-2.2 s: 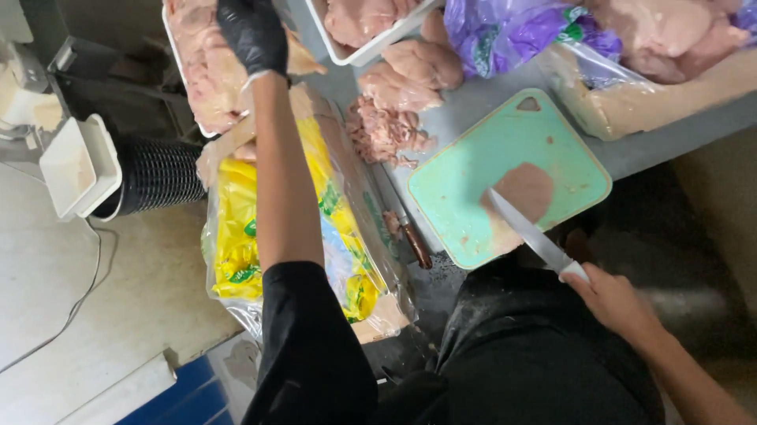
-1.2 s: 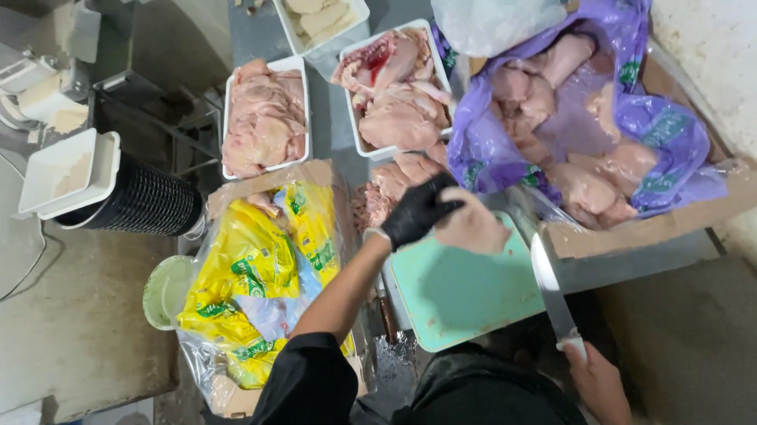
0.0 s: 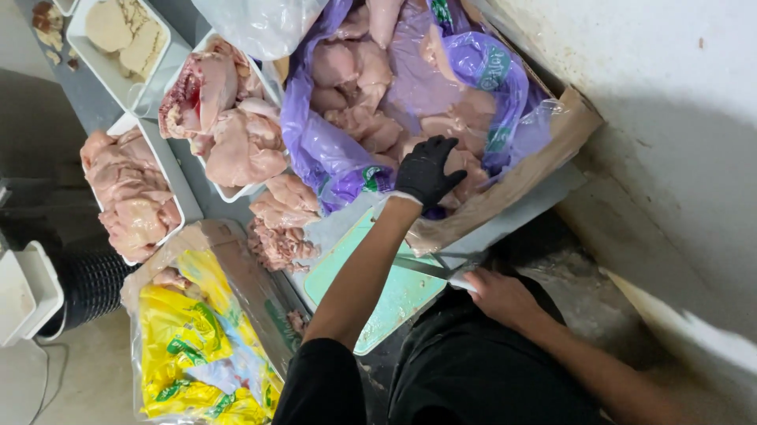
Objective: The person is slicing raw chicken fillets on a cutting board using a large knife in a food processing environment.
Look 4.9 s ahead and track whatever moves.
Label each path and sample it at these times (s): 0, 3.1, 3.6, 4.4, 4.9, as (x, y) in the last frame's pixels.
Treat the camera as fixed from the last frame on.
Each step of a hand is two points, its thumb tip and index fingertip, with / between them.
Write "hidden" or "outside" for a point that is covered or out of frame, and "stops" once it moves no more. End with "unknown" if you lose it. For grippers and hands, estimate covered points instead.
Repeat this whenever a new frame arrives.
large white-handled knife: (432, 270) (400, 249) stops

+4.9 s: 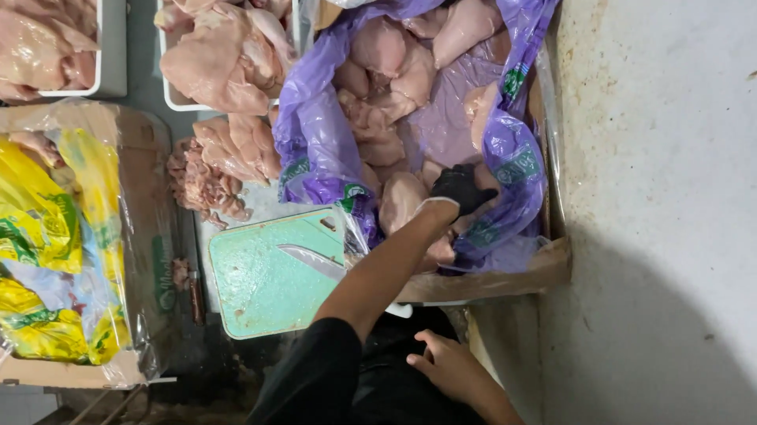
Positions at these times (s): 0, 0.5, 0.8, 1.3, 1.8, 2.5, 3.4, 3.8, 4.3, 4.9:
large raw chicken breast: (402, 201) (402, 201) (402, 201) (402, 201) (402, 201) (402, 201) (405, 222) (421, 203) (300, 186) (263, 266)
rounded raw chicken fillet: (483, 187) (484, 204) (507, 209) (490, 193) (478, 195) stops
smooth oval chicken fillet: (412, 78) (412, 78) (412, 78) (412, 78) (407, 81) (388, 87) (431, 107) (431, 107) (431, 107) hidden
left hand: (496, 192)/(478, 158) (515, 199)/(499, 169) (496, 207)/(481, 170) (492, 222)/(486, 170) (384, 119)/(382, 109) (369, 78)/(363, 74) (411, 218)/(431, 189) (410, 219)/(428, 183) (296, 177)/(293, 164) (292, 300)/(278, 271)
right hand: (409, 356)/(413, 342) (431, 338)/(434, 324) (431, 333)/(432, 317) (439, 333)/(440, 318) (439, 333)/(442, 321) (442, 335)/(444, 322) (431, 341)/(432, 325) (430, 344)/(434, 328) (404, 347)/(408, 329) (378, 319)/(376, 301)

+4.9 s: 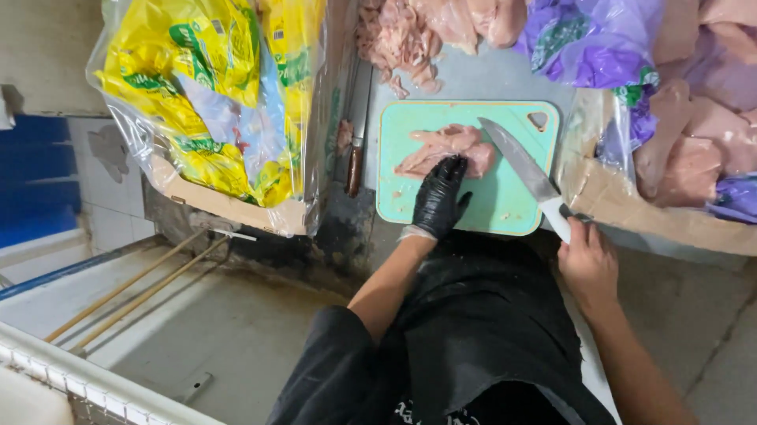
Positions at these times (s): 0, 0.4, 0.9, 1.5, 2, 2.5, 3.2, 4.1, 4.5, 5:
large white-handled knife: (530, 175) (540, 203) (483, 239) (483, 192) (462, 200) (504, 229) (563, 240) (547, 239) (534, 221) (525, 212)
narrow chicken tenderloin: hidden hidden hidden hidden (421, 137) (408, 102) (508, 184) (496, 182) (507, 183) (509, 181)
left hand: (468, 196)/(465, 161) (450, 180)/(445, 157) (461, 143)/(450, 123) (443, 146)/(440, 124) (425, 130)/(429, 116) (427, 124)/(390, 82) (513, 189)/(515, 151) (484, 220)/(485, 208) (517, 188)/(511, 155) (522, 191)/(510, 155)
right hand: (565, 241)/(573, 221) (560, 259)/(573, 263) (510, 281)/(509, 256) (491, 226)/(492, 213) (477, 236)/(476, 227) (517, 281)/(516, 273) (557, 288)/(567, 258) (543, 288)/(550, 256) (527, 265)/(537, 234) (515, 257)/(529, 227)

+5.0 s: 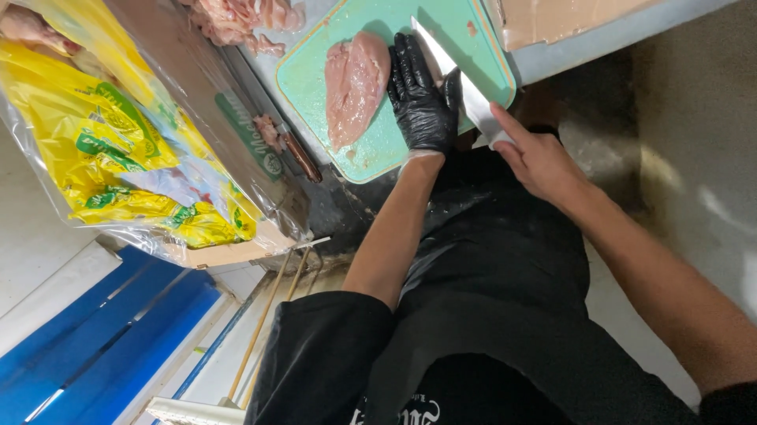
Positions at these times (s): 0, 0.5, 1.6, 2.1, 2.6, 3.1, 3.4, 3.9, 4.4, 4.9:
large white-handled knife: (467, 94) (486, 128) (522, 156) (509, 144) (496, 132) (482, 119) (478, 119) (457, 60) (461, 132) (444, 102)
large raw chicken breast: (355, 86) (355, 86) (355, 86) (355, 86) (356, 56) (388, 69) (409, 65) (417, 63) (423, 80) (427, 71)
narrow chicken tenderloin: (431, 68) (437, 64) (426, 75) outside hidden hidden hidden hidden hidden hidden
left hand: (455, 68)/(409, 37) (452, 74)/(413, 40) (426, 74)/(408, 53) outside (373, 72)/(366, 30) (364, 102)/(345, 60) (421, 85)/(430, 44) (433, 91)/(440, 49) (436, 106)/(453, 71) (439, 101)/(451, 61)
right hand: (500, 149)/(496, 103) (520, 173)/(511, 129) (586, 217)/(568, 179) unknown

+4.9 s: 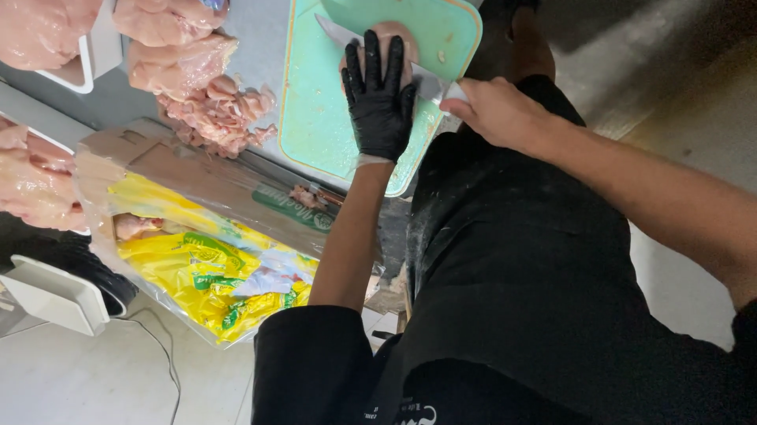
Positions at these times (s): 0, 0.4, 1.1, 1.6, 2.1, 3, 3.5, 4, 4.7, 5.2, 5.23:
large white-handled knife: (416, 78) (443, 110) (423, 119) (438, 158) (473, 182) (420, 171) (429, 119) (431, 114) (451, 84) (448, 65) (445, 64)
large raw chicken breast: (386, 65) (393, 70) (393, 75) (399, 86) (395, 90) stops
thin chicken slice: hidden hidden hidden hidden (362, 79) (319, 143) (322, 119) (332, 97) outside hidden hidden
left hand: (414, 80)/(399, 41) (423, 89)/(409, 50) (428, 94)/(402, 49) (433, 97)/(407, 55) (353, 91)/(354, 80) (294, 159)/(280, 154) (306, 129)/(287, 116) (335, 111)/(317, 99) outside (368, 70)/(364, 57) (368, 74)/(364, 62)
right hand: (447, 106)/(465, 109) (482, 136)/(500, 143) (441, 137)/(461, 139) (475, 179)/(483, 183) (521, 190)/(535, 187) (458, 190)/(473, 188) (481, 148)/(506, 153) (484, 145)/(494, 146) (497, 115)/(512, 127) (505, 116)/(516, 122) (504, 115)/(514, 121)

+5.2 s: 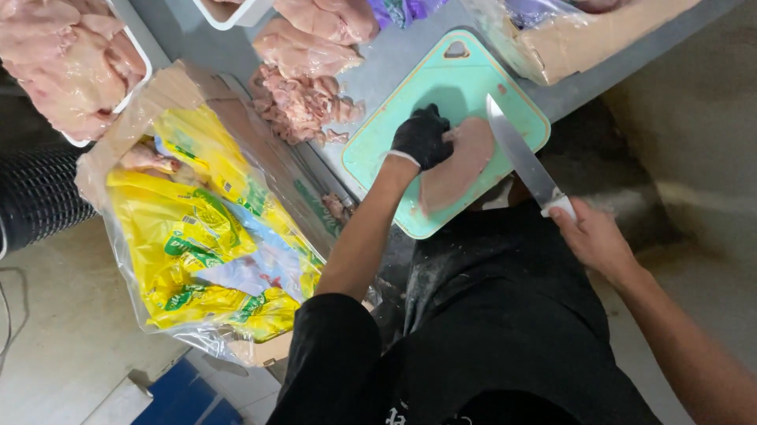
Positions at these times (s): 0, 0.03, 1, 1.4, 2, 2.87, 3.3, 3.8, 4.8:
large white-handled knife: (524, 162) (522, 160) (493, 158) (496, 180) (471, 189) (471, 186) (463, 184) (458, 185) (420, 172)
small strip of chicken trimming: hidden hidden (449, 142) (439, 129) (407, 144) (384, 142) (384, 132) (388, 152) (383, 158)
left hand: (451, 141)/(448, 131) (451, 143)/(448, 135) (460, 145)/(455, 142) (450, 131)/(446, 130) (410, 132)/(402, 128) (404, 193)/(400, 182) (390, 141)/(381, 126) (396, 165)/(374, 136) (385, 160)/(382, 152)
right hand: (556, 212)/(557, 221) (555, 211)/(555, 219) (514, 184)/(519, 205) (528, 209)/(535, 229) (509, 218)/(514, 230) (513, 221)/(534, 224) (503, 218)/(524, 221) (494, 219)/(516, 221) (457, 205)/(471, 200)

